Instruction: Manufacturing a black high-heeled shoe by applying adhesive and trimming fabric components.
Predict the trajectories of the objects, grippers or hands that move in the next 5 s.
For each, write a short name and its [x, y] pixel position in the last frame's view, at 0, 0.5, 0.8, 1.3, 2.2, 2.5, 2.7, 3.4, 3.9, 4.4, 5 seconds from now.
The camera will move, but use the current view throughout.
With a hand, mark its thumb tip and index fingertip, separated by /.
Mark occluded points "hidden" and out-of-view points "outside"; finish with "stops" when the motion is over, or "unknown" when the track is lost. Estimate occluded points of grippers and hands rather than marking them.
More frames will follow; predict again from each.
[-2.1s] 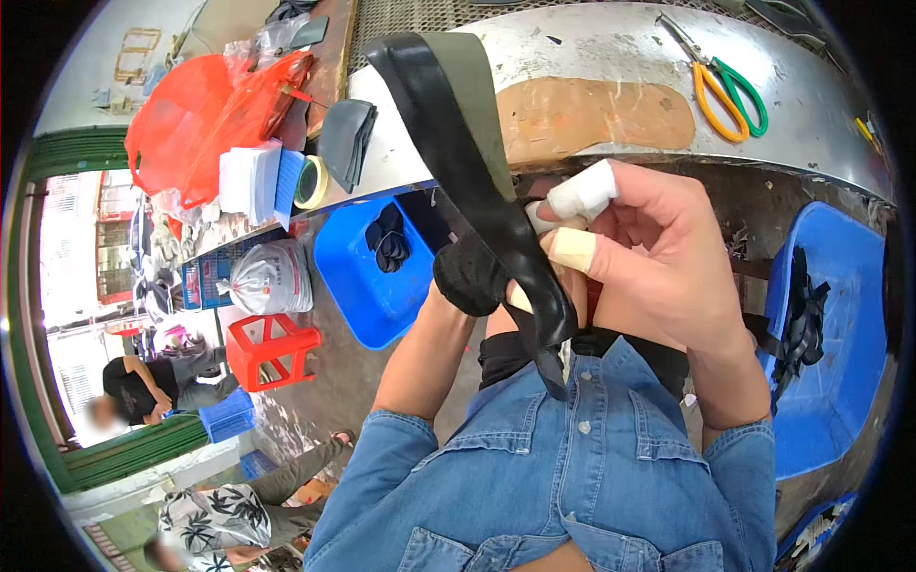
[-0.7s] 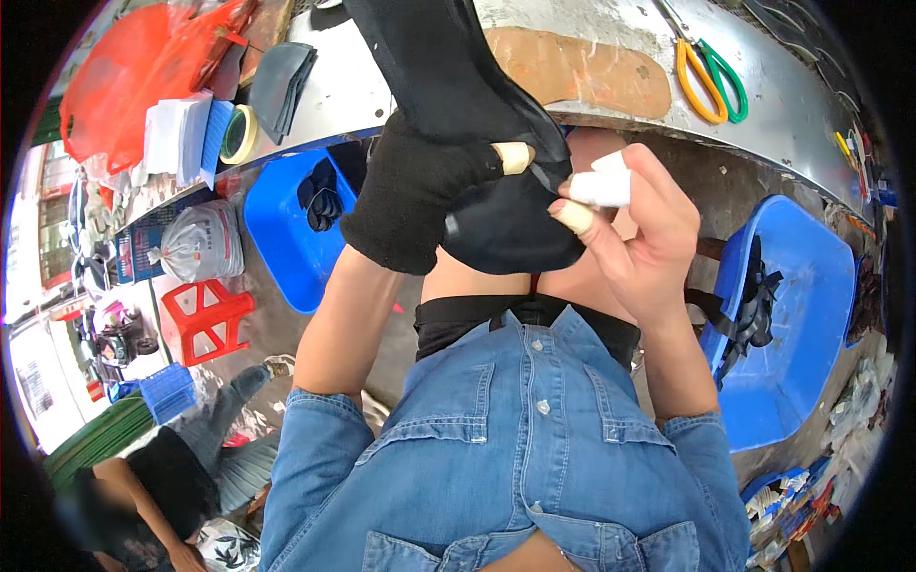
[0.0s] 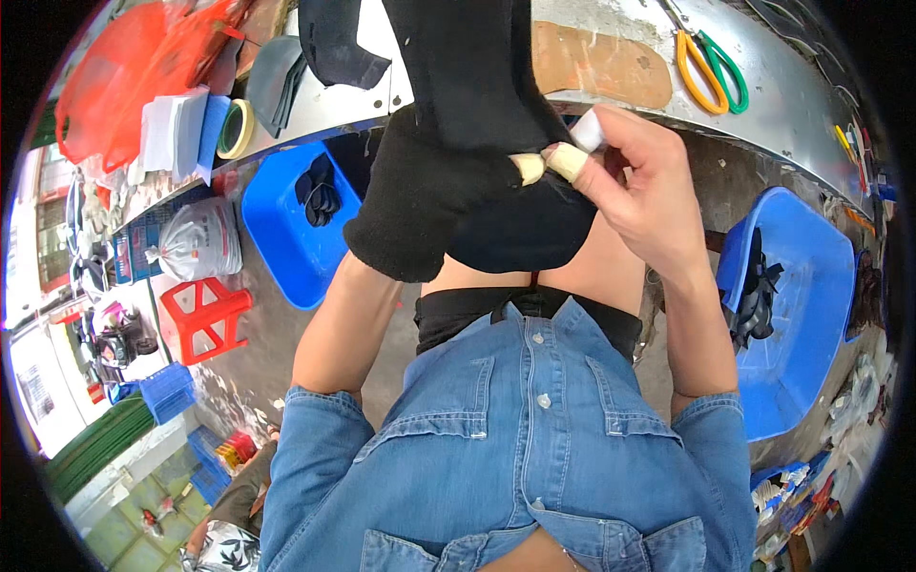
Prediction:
black wedge shoe sole with leather wrap: [490, 114] [483, 113] [467, 121] [386, 150] [569, 119] [576, 129] [549, 145] [563, 150] [617, 148] [650, 125] [654, 96]
left hand: [533, 167]/[521, 125] [519, 154]/[509, 127] [512, 176]/[505, 134] [442, 211]/[460, 233] [574, 184]/[562, 149] [558, 145]/[546, 120] [542, 106]/[551, 86] [571, 122]/[560, 95] [592, 120]/[583, 97] [579, 191]/[582, 176] [582, 184]/[552, 87]
right hand: [564, 155]/[581, 161] [575, 186]/[588, 167] [582, 170]/[584, 158] [579, 173]/[570, 147] [599, 95]/[576, 76] [594, 117]/[584, 90] [581, 121]/[604, 66] [620, 46]/[607, 37] [659, 53]/[646, 40] [699, 44]/[694, 40] [735, 34]/[719, 37]

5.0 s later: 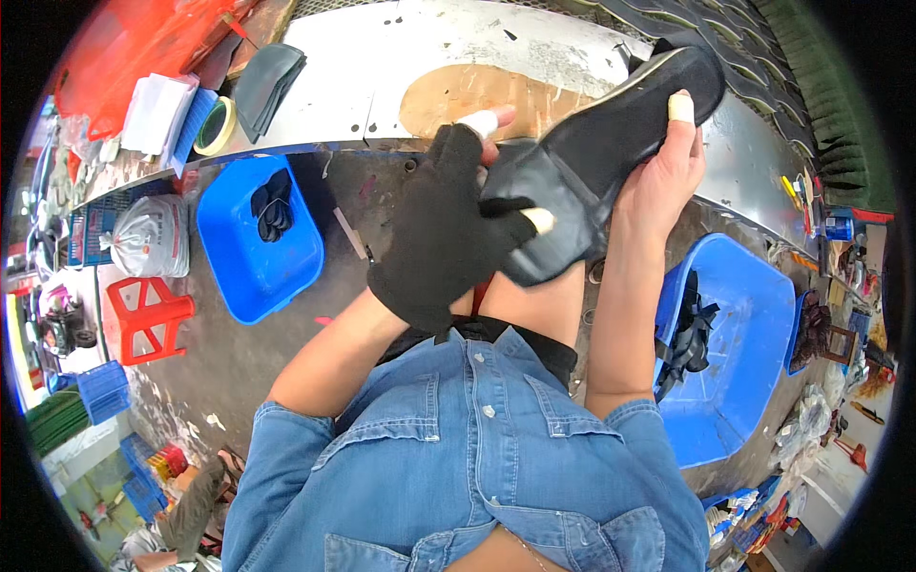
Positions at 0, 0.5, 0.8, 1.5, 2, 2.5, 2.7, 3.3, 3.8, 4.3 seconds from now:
black wedge shoe sole with leather wrap: [598, 150] [601, 130] [584, 100] [570, 165] [572, 172] [567, 176] [569, 174] [563, 172] [581, 167] [578, 170]
left hand: [528, 220]/[514, 137] [519, 215]/[521, 194] [527, 193]/[530, 167] [528, 79]/[500, 11] [490, 126]/[505, 82] [501, 160]/[536, 108] [497, 139]/[522, 91] [499, 163]/[526, 109] [507, 215]/[527, 185] [514, 244]/[524, 218]
right hand: [681, 99]/[667, 101] [678, 75]/[661, 89] [556, 134]/[591, 99] [553, 276]/[549, 163] [554, 252]/[561, 159] [545, 252]/[553, 159] [542, 250]/[549, 157] [547, 245]/[549, 156] [566, 221]/[570, 147] [564, 223]/[568, 147]

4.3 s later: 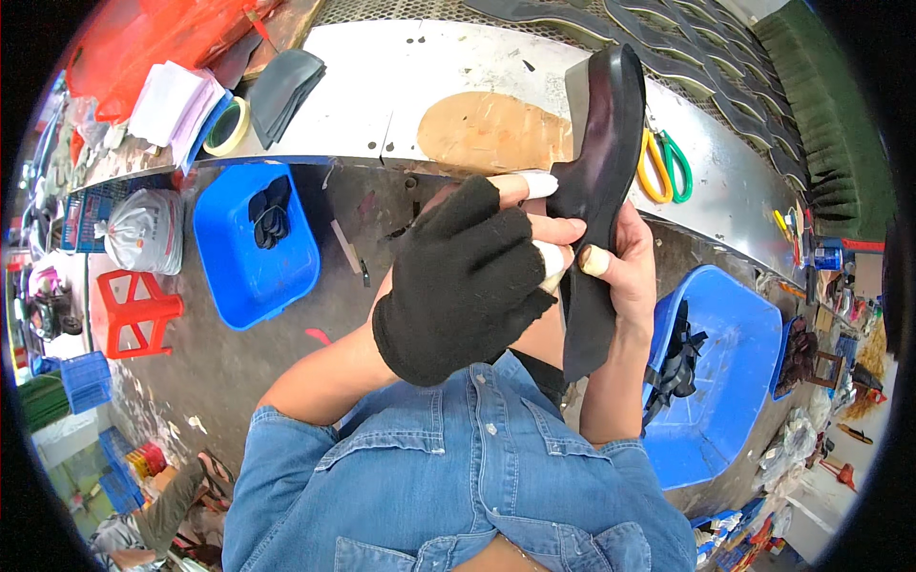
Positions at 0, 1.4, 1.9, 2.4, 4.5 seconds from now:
black wedge shoe sole with leather wrap: [595, 207] [641, 218] [636, 213] [613, 194] [405, 321]
left hand: [534, 274]/[547, 252] [571, 171]/[615, 120] [563, 182]/[622, 139] [578, 216]/[600, 191] [384, 187]/[443, 136]
right hand: [578, 255]/[583, 183] [623, 223]/[599, 179] [631, 207]/[581, 174] [607, 198]/[564, 187] [664, 167]/[678, 155]

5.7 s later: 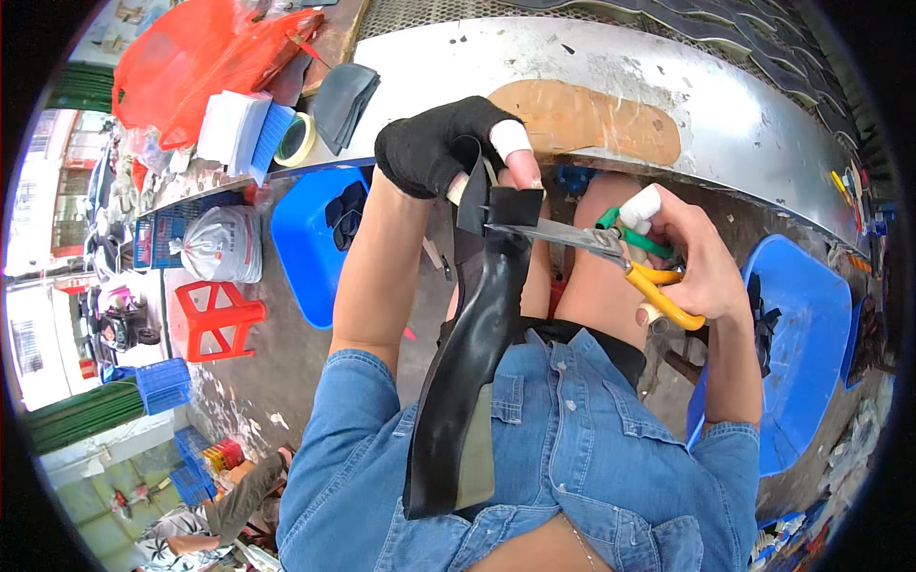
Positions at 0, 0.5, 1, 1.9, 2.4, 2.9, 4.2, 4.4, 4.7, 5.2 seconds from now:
black wedge shoe sole with leather wrap: [472, 336] [464, 308] [582, 185] [634, 129] [644, 132] [639, 135] [635, 172] [637, 175] [630, 170] [614, 184]
scissors with yellow and green handles: [624, 250] [705, 186] [710, 130] stops
left hand: [452, 210]/[520, 178] [457, 183]/[516, 133] [518, 174]/[536, 115] [596, 189]/[599, 154] [557, 178]/[558, 142] [590, 161]/[576, 153] [612, 167]/[604, 151] [613, 164]/[603, 157] [614, 170]/[600, 133] [604, 123]/[594, 132]
right hand: [632, 299]/[631, 233] [683, 212]/[697, 182] [698, 216]/[697, 188] [645, 131]/[636, 115] [629, 165]/[620, 108] [607, 180]/[623, 113] [638, 242]/[593, 148] [638, 253]/[590, 164] [628, 243]/[586, 156] [623, 254]/[575, 173]

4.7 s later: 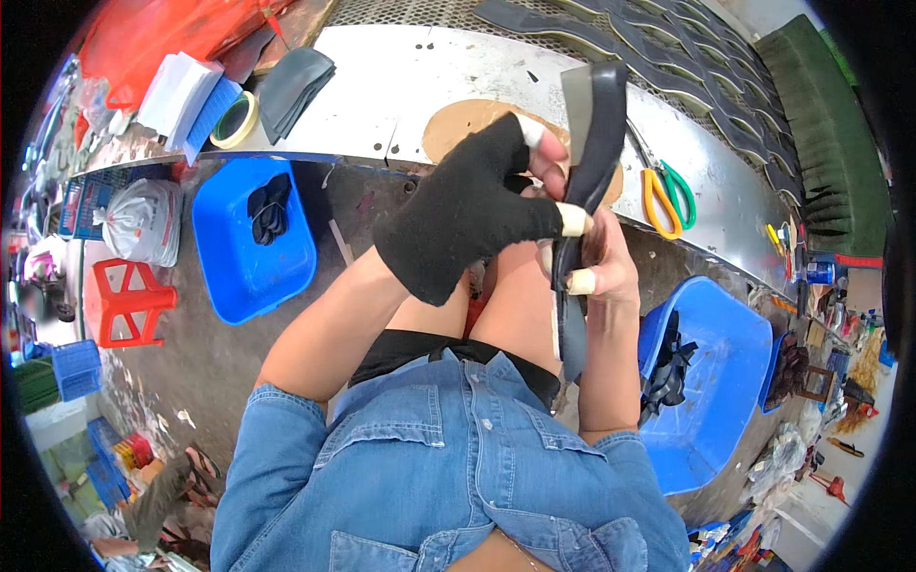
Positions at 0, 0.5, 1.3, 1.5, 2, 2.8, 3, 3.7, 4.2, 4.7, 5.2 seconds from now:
black wedge shoe sole with leather wrap: [581, 212] [562, 223] [572, 210] [574, 194] [555, 177] [527, 199] [517, 217] [467, 133] [460, 116] [472, 121] [465, 109]
left hand: [567, 211]/[559, 172] [567, 163]/[552, 169] [530, 173]/[524, 168] [527, 214]/[516, 216] [508, 193]/[496, 188] [543, 167]/[522, 142] [521, 155]/[532, 156] [490, 193]/[513, 155] [455, 142]/[503, 117] [487, 164]/[512, 131] [452, 121]/[502, 107]
right hand: [569, 283]/[534, 189] [561, 293]/[521, 204] [555, 260]/[540, 191] [546, 240]/[549, 176] [564, 211]/[559, 178] [543, 258]/[532, 217] [569, 190]/[597, 126] [584, 177]/[617, 126] [556, 159]/[512, 167] [528, 153]/[490, 169] [529, 181]/[494, 181]

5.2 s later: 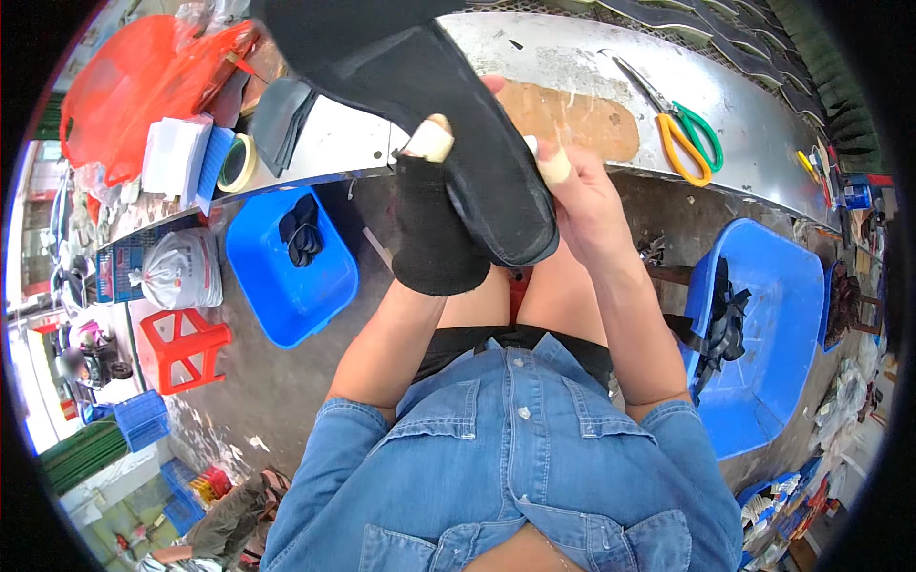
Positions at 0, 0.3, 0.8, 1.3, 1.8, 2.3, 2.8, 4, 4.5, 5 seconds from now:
black wedge shoe sole with leather wrap: [437, 100] [416, 106] [387, 110] [438, 134] [382, 108] [332, 116] [345, 123] [313, 204] [297, 242] [301, 289]
scissors with yellow and green handles: [674, 122] [674, 122] [674, 122] [674, 122] [674, 122] [674, 122] [674, 122] [662, 112] [558, 250] [506, 286]
left hand: [419, 118]/[477, 86] [381, 119]/[453, 82] [374, 128]/[446, 87] [389, 105]/[471, 88] [352, 119]/[433, 81] [345, 128]/[414, 74] [352, 137]/[397, 82] [380, 210]/[350, 152] [364, 271]/[332, 198] [358, 320]/[337, 252]
right hand: [526, 157]/[491, 165] [532, 156]/[499, 160] [541, 157]/[502, 154] [490, 228]/[483, 153] [543, 172]/[507, 146] [515, 173]/[491, 136] [482, 196]/[489, 135] [691, 137]/[698, 116] [587, 273]/[589, 221] [535, 313]/[537, 261]

